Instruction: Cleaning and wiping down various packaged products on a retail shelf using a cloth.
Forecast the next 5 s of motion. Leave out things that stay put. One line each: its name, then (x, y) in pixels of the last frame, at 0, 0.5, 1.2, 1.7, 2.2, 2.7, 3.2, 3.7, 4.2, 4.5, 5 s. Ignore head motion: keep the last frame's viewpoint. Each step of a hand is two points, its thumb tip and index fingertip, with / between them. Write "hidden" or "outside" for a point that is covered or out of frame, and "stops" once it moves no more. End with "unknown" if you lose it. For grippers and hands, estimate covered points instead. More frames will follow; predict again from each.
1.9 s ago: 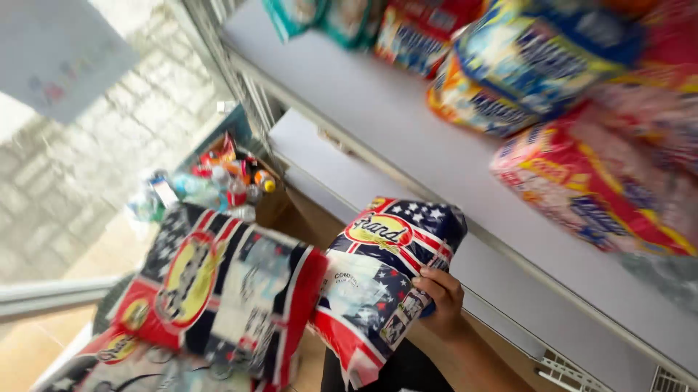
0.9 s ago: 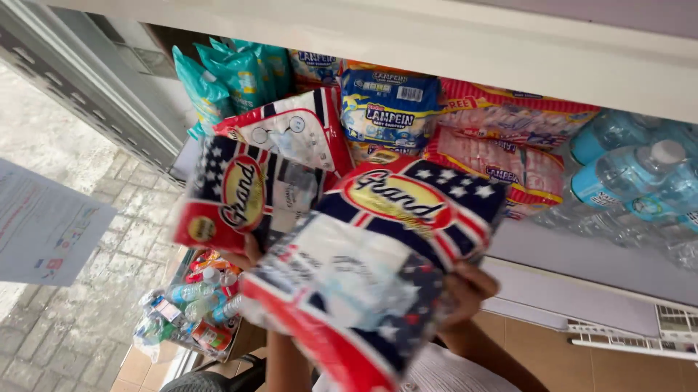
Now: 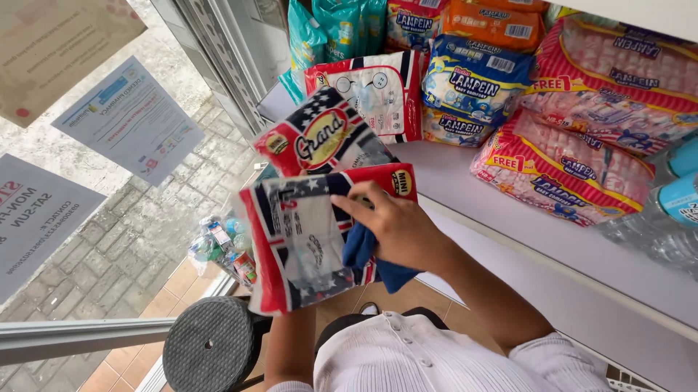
blue cleaning cloth: (376, 256) (392, 226) (402, 186) (382, 210) (460, 236) (456, 249) (524, 295) (520, 289) (577, 316) (613, 284) (585, 315)
Grand L2 mini diaper pack: (325, 237) (327, 232) (357, 210) (361, 210) (424, 249) (403, 254) (468, 247) (462, 243) (538, 271) (559, 256) (528, 255)
Grand M2 mini diaper pack: (325, 139) (354, 132) hidden hidden (385, 165) (392, 160) (400, 91) (400, 106) (408, 223) (400, 237) (378, 234)
white-front Grand pack with circle diagrams: (365, 96) (365, 96) (365, 96) (365, 96) (365, 96) (365, 96) (365, 96) (365, 96) (378, 166) (381, 173) (368, 172)
left hand: (283, 238)/(272, 227) (319, 180)/(305, 170) (327, 204)/(327, 195) (357, 213)/(349, 202) (378, 203)/(367, 190) (385, 202)/(368, 182) (376, 81)/(367, 66) (391, 110)/(372, 83) (385, 234)/(376, 205) (388, 258)/(370, 226) (355, 241)/(347, 228)
right hand: (365, 239)/(339, 199) (378, 226)/(364, 176) (342, 217)/(315, 213) (377, 271)/(377, 208) (445, 237)/(478, 197) (437, 254)/(454, 221) (503, 280)/(557, 259) (499, 278)/(546, 263) (555, 294)/(606, 261) (593, 265)/(645, 223) (562, 294)/(631, 284)

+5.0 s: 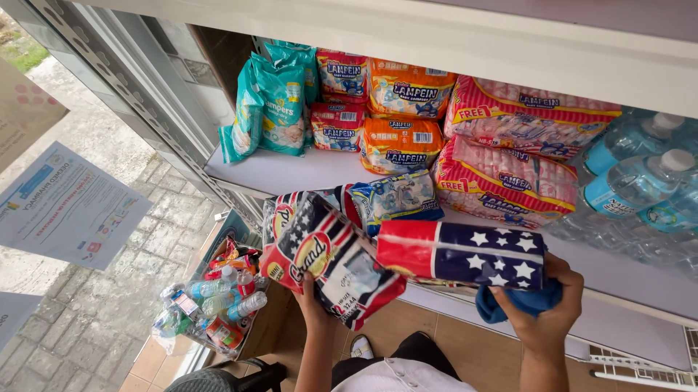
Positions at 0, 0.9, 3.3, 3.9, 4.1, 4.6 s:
blue cleaning cloth: (515, 303) (451, 270) hidden hidden hidden hidden
Grand L2 mini diaper pack: (460, 257) (446, 266) hidden hidden hidden outside
Grand M2 mini diaper pack: (330, 261) (280, 251) hidden hidden hidden hidden
white-front Grand pack with circle diagrams: (305, 207) (286, 205) hidden hidden hidden hidden
left hand: (309, 273)/(301, 261) (252, 265)/(262, 245) unknown
right hand: (494, 287)/(543, 267) (435, 281)/(444, 257) unknown

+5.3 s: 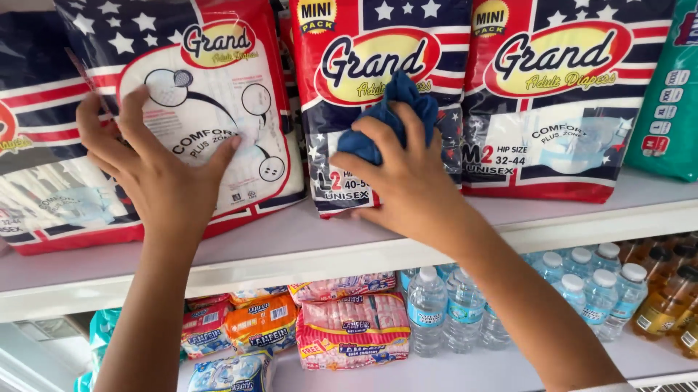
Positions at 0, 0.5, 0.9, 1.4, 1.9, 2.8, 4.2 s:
blue cleaning cloth: (388, 122) (430, 162) (432, 172) (647, 238) outside outside outside
Grand L2 mini diaper pack: (380, 98) (375, 117) (366, 122) (363, 220) stops
Grand M2 mini diaper pack: (556, 98) (556, 98) (556, 98) (556, 98) (572, 57) (690, 9) hidden
white-front Grand pack with circle diagrams: (191, 114) (219, 125) (213, 122) (214, 238) stops
teal Lampein Pants pack: (667, 93) (667, 93) (667, 93) (667, 93) (667, 93) outside outside
left hand: (230, 146)/(145, 97) (214, 140)/(164, 96) (232, 164)/(220, 125) (540, 252)/(572, 222) (634, 138)/(664, 64) outside outside
right hand: (358, 220)/(336, 168) (392, 202)/(408, 130) (403, 200)/(408, 144) (599, 258)/(684, 244) outside outside outside/(362, 380)

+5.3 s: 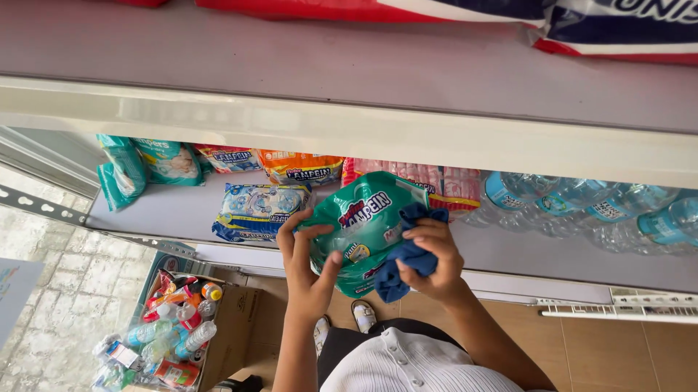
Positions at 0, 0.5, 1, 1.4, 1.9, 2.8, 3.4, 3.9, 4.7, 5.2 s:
blue cleaning cloth: (408, 256) (377, 229) (425, 231) (305, 247) (425, 200) (384, 221) (321, 256) (392, 255) (363, 220) (351, 273)
teal Lampein Pants pack: (365, 231) (344, 225) (352, 221) (378, 213) (363, 231) (347, 252) (386, 248) (347, 227) (332, 219) (338, 214)
left hand: (336, 247)/(325, 229) (340, 249)/(321, 233) (299, 221)/(309, 225) (327, 251)/(323, 229) (304, 226)/(305, 236) (305, 254)/(301, 263) (321, 258)/(317, 245) (293, 208)/(288, 202) (315, 233)/(308, 216) (324, 218)/(306, 196)
right hand: (396, 259)/(418, 241) (365, 243)/(398, 226) (398, 248)/(444, 240) (298, 276)/(291, 231) (418, 224)/(411, 183) (391, 232)/(384, 195) (325, 287)/(311, 252) (383, 261)/(405, 237) (348, 237)/(368, 215) (333, 290)/(331, 277)

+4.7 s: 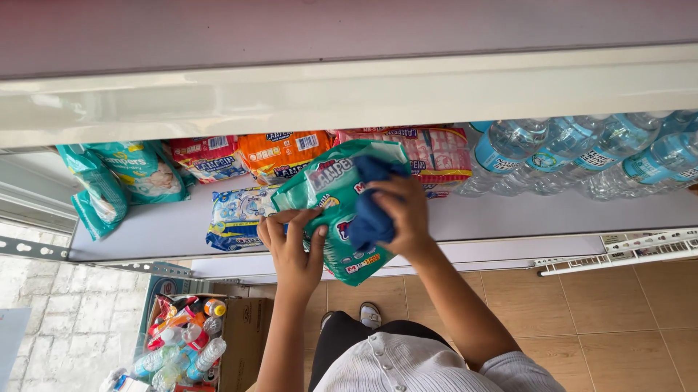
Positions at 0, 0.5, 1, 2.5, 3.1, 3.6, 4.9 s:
blue cleaning cloth: (373, 205) (365, 263) (363, 241) (365, 231) (487, 231) (491, 250) (425, 237)
teal Lampein Pants pack: (340, 209) (345, 203) (344, 197) (417, 219) (405, 216) (384, 219) (381, 229)
left hand: (324, 227)/(315, 210) (333, 210)/(309, 190) (330, 212)/(308, 196) (367, 238)/(349, 207) (389, 247)/(348, 201) (351, 291)/(296, 240) (353, 274)/(324, 242)
right hand: (359, 226)/(379, 198) (350, 284)/(347, 270) (342, 272)/(340, 258) (333, 273)/(330, 227) (500, 213)/(485, 197) (475, 262)/(496, 228) (412, 254)/(420, 215)

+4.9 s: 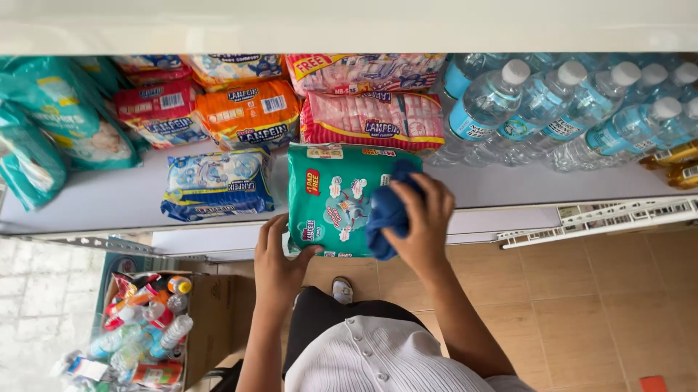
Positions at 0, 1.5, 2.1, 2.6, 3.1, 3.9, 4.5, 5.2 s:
blue cleaning cloth: (393, 209) (330, 214) (453, 194) (389, 215) (412, 211) (408, 239) (437, 236) (414, 216)
teal Lampein Pants pack: (349, 201) (381, 194) (367, 191) (333, 197) (325, 203) (313, 238) (336, 212) (344, 159)
left hand: (320, 248)/(289, 215) (321, 227)/(311, 206) (412, 246)/(413, 177) (355, 230)/(325, 185) (332, 251)/(297, 204) (221, 281)/(235, 219) (257, 252)/(235, 193) (329, 227)/(250, 179)
right hand: (380, 227)/(388, 187) (320, 254)/(303, 206) (452, 183)/(453, 162) (382, 228)/(390, 187) (408, 184)/(389, 172) (388, 239)/(380, 191) (419, 237)/(421, 192) (413, 196)/(413, 171)

